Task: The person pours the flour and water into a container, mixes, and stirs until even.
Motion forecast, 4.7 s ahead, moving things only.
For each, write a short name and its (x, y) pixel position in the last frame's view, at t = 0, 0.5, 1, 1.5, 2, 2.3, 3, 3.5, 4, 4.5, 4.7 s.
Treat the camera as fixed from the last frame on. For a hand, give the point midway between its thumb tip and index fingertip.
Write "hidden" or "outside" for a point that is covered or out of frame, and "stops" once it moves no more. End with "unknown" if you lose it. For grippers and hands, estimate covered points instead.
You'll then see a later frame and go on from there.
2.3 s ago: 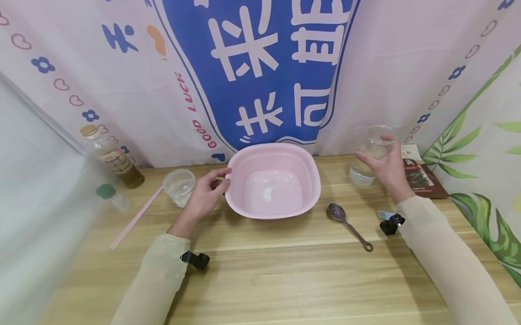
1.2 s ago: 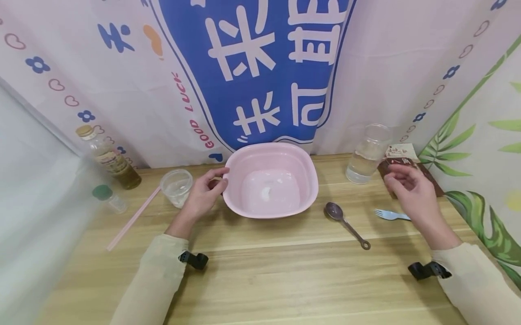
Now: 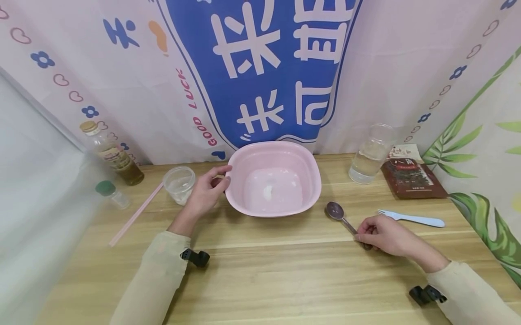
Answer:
dark brown spoon: (345, 222) (346, 221) (350, 194) (328, 178) (304, 182) (302, 186) (300, 179) (303, 182) (301, 178) stops
right hand: (348, 239) (349, 237) (352, 217) (339, 189) (309, 177) (305, 175) (304, 169) (302, 170) (304, 167) stops

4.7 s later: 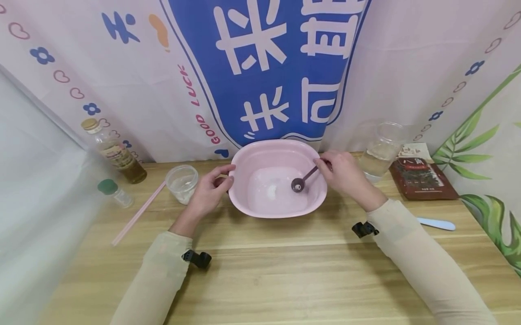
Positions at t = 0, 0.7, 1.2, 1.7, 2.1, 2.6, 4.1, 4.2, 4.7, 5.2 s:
dark brown spoon: (306, 178) (298, 169) (305, 167) (304, 168) (306, 171) (295, 170) (289, 173) (286, 175) (282, 185) (289, 172)
right hand: (311, 164) (301, 158) (306, 158) (304, 160) (308, 162) (300, 160) (291, 162) (289, 163) (283, 172) (289, 163)

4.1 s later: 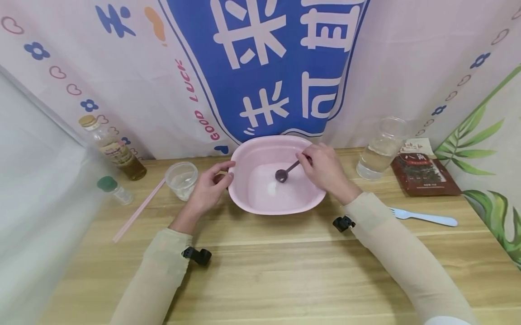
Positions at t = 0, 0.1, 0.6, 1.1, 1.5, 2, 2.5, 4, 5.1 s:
dark brown spoon: (289, 170) (286, 172) (282, 182) (289, 169) (281, 177) (281, 181) (286, 171) (283, 189) (279, 182)
right hand: (291, 159) (289, 160) (283, 169) (289, 159) (281, 168) (280, 174) (285, 164) (284, 176) (280, 175)

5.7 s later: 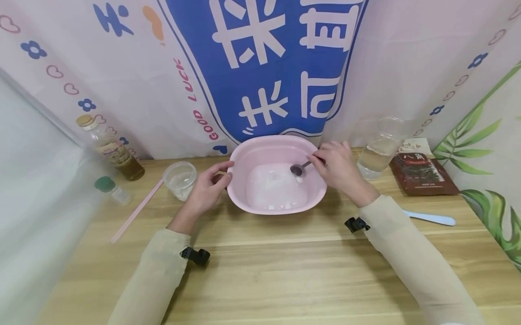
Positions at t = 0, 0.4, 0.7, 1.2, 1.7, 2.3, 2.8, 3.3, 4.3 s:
dark brown spoon: (304, 166) (304, 169) (303, 166) (305, 171) (299, 180) (294, 180) (294, 168) (279, 181) (278, 177)
right hand: (302, 159) (306, 158) (303, 160) (303, 161) (298, 166) (295, 167) (291, 162) (279, 174) (278, 174)

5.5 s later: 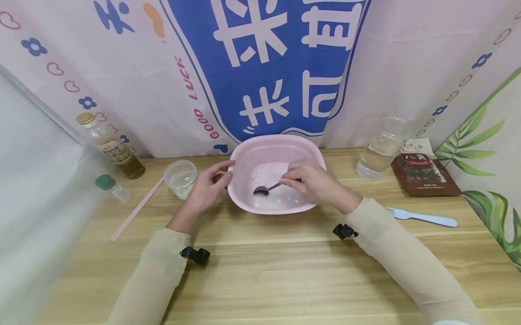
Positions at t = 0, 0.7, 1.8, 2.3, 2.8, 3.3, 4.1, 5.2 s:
dark brown spoon: (270, 188) (292, 169) (289, 179) (291, 185) (280, 185) (294, 164) (278, 185) (273, 192)
right hand: (274, 185) (293, 168) (291, 175) (294, 180) (284, 182) (295, 163) (284, 181) (279, 189)

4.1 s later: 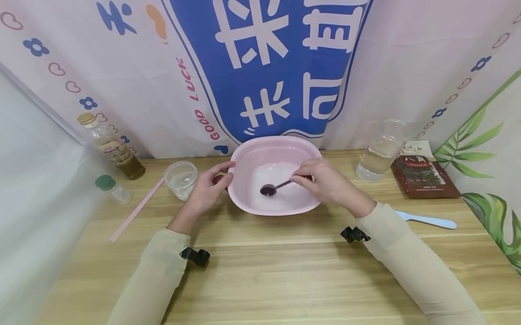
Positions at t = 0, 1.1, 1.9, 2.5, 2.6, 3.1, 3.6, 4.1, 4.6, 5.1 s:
dark brown spoon: (278, 186) (273, 193) (294, 169) (278, 176) (278, 176) (283, 176) (280, 180) (292, 166) (298, 165) (281, 182)
right hand: (284, 182) (279, 190) (295, 169) (280, 176) (281, 175) (285, 176) (284, 178) (294, 168) (298, 166) (282, 183)

